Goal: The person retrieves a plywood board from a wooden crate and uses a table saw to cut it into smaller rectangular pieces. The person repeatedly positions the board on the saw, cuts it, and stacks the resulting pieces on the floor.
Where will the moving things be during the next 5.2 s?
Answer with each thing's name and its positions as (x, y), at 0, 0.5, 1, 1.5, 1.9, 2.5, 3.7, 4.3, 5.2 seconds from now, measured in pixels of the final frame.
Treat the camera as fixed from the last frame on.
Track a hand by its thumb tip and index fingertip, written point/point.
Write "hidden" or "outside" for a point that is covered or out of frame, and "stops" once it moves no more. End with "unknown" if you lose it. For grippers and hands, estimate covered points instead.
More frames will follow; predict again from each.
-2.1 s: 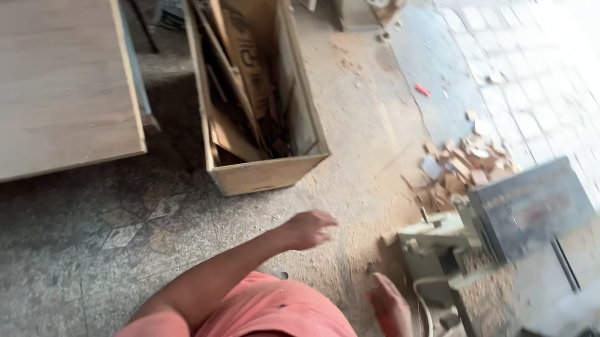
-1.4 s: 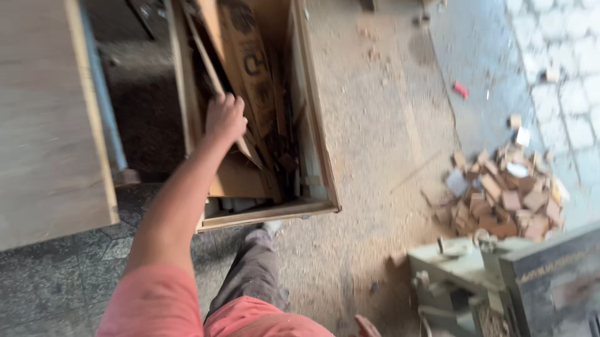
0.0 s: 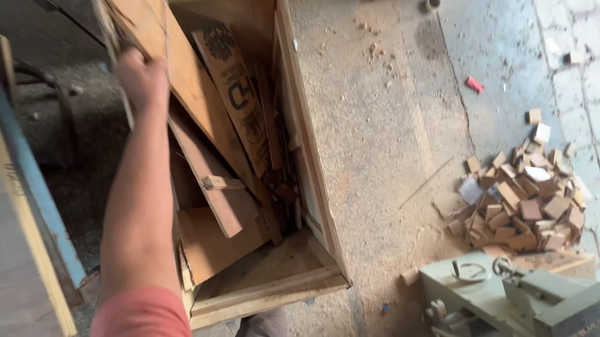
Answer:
long printed plywood board: (187, 75) (128, 43) (188, 4) (186, 29) (299, 77) (380, 167) outside outside (508, 256)
tangled white cord: (166, 26) outside outside outside outside (115, 11) hidden hidden hidden
left hand: (155, 63)/(153, 65) outside/(19, 3) outside outside outside outside (358, 225)/(361, 168) outside (504, 229)/(498, 222)

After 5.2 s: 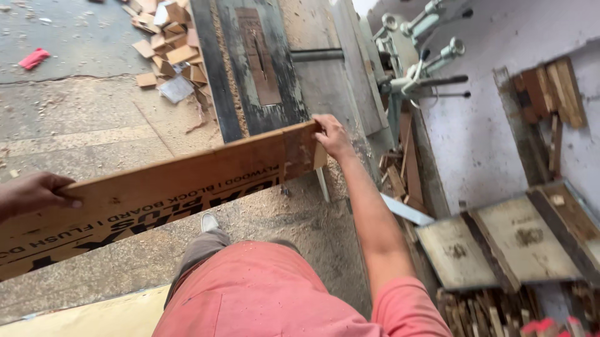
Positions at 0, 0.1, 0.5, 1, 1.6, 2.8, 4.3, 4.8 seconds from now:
long printed plywood board: (122, 206) (125, 190) (123, 177) (113, 163) (124, 138) (116, 109) (98, 84) (89, 105)
left hand: (91, 206)/(96, 194) (95, 190)/(101, 182) (106, 165)/(97, 158) (113, 143)/(105, 136) (122, 123)/(118, 104) (176, 128)/(185, 103) (112, 98)/(127, 79) unknown
right hand: (316, 136)/(315, 116) (313, 137)/(317, 112) (306, 178)/(301, 148) (308, 163)/(299, 140) (305, 150)/(297, 125) (295, 124)/(288, 100) (279, 46)/(268, 22) outside

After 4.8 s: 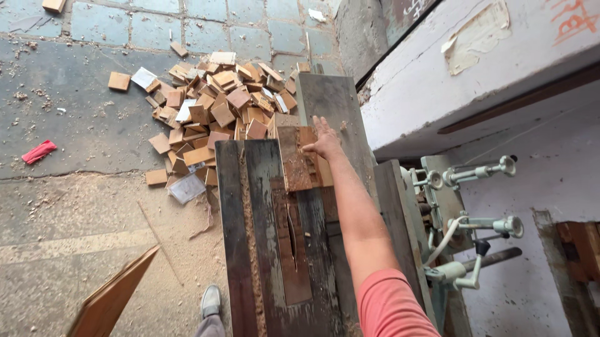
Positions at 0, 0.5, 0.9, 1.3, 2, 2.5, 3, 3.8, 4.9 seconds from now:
long printed plywood board: (80, 288) (65, 305) outside outside outside outside (135, 317) (132, 256) (96, 297)
rough chipped plywood offcut: (302, 157) (313, 157) (417, 320) outside stops
rectangular plywood piece with bold lettering: hidden hidden hidden hidden hidden hidden hidden (296, 208) (292, 149)
right hand: (300, 151)/(312, 112) (312, 134)/(313, 122) (433, 248)/(438, 236) outside outside/(324, 331) (321, 322)/(317, 301) (318, 298)/(312, 281) (313, 252)/(306, 236) (278, 159)/(296, 151)

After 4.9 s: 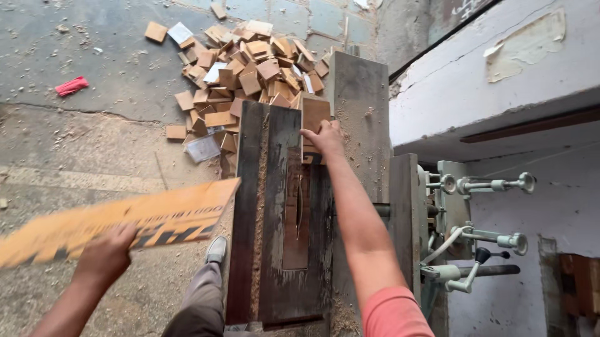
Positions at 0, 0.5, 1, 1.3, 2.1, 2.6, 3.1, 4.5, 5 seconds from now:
long printed plywood board: (108, 225) (96, 265) (132, 292) (159, 313) (162, 295) (162, 257) (154, 218) (95, 224) (99, 319)
rectangular plywood piece with bold lettering: (315, 128) (337, 117) outside outside stops
rectangular plywood piece with printed digits: hidden hidden hidden hidden hidden hidden hidden (358, 141) outside
left hand: (120, 243)/(130, 232) (74, 290)/(83, 279) unknown
right hand: (301, 132)/(320, 128) (321, 123)/(351, 95) outside outside (307, 311)/(308, 289) (311, 279)/(311, 258) (312, 246)/(313, 225) (336, 144)/(365, 121) outside/(396, 315)

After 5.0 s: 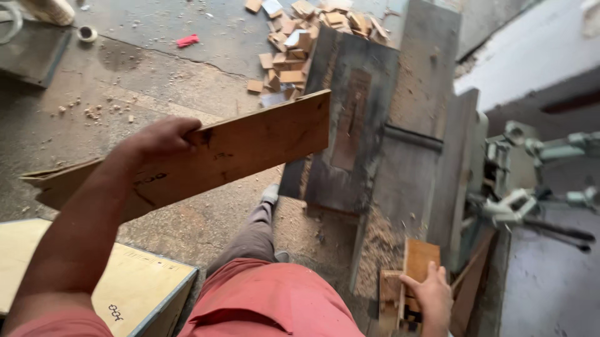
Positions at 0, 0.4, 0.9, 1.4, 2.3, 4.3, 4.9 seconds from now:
long printed plywood board: (192, 159) (233, 185) (250, 172) (248, 175) (258, 128) hidden (273, 170)
rectangular plywood piece with printed digits: (421, 276) (417, 302) (418, 293) stops
plain rectangular plywood piece: hidden hidden hidden hidden hidden (433, 279) (427, 306)
left hand: (190, 149)/(195, 142) (242, 174)/(248, 163) (272, 154)/(271, 148) (229, 205)/(250, 172) (247, 146)/(264, 128) unknown
right hand: (400, 274)/(436, 259) (391, 295)/(423, 285) (342, 227)/(351, 201) (342, 228)/(352, 204) (356, 191)/(360, 168) (423, 284)/(451, 262) (354, 243)/(367, 222)

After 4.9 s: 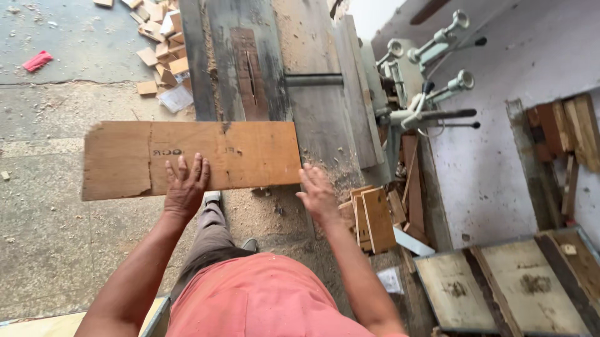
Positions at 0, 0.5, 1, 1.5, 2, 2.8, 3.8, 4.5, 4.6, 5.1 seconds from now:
long printed plywood board: (192, 157) (191, 137) (189, 129) (183, 104) (173, 75) (142, 68) (176, 161) (199, 158) stops
plain rectangular plywood piece: hidden hidden hidden hidden (267, 67) (260, 26) (383, 220) (370, 222) stops
left hand: (198, 179)/(205, 155) (199, 158)/(206, 132) (195, 152)/(203, 127) (194, 126)/(200, 101) (192, 95)/(197, 71) (126, 77)/(135, 76) (209, 180)/(219, 159) (217, 182)/(239, 161) (216, 182)/(239, 160) (209, 181)/(230, 157)
right hand: (300, 194)/(304, 170) (287, 162)/(285, 142) (284, 154)/(283, 136) (282, 131)/(280, 112) (279, 104)/(276, 84) (247, 35)/(269, 15) (367, 226)/(394, 200) (355, 232)/(376, 204) (355, 231)/(374, 203) (308, 193)/(315, 172)

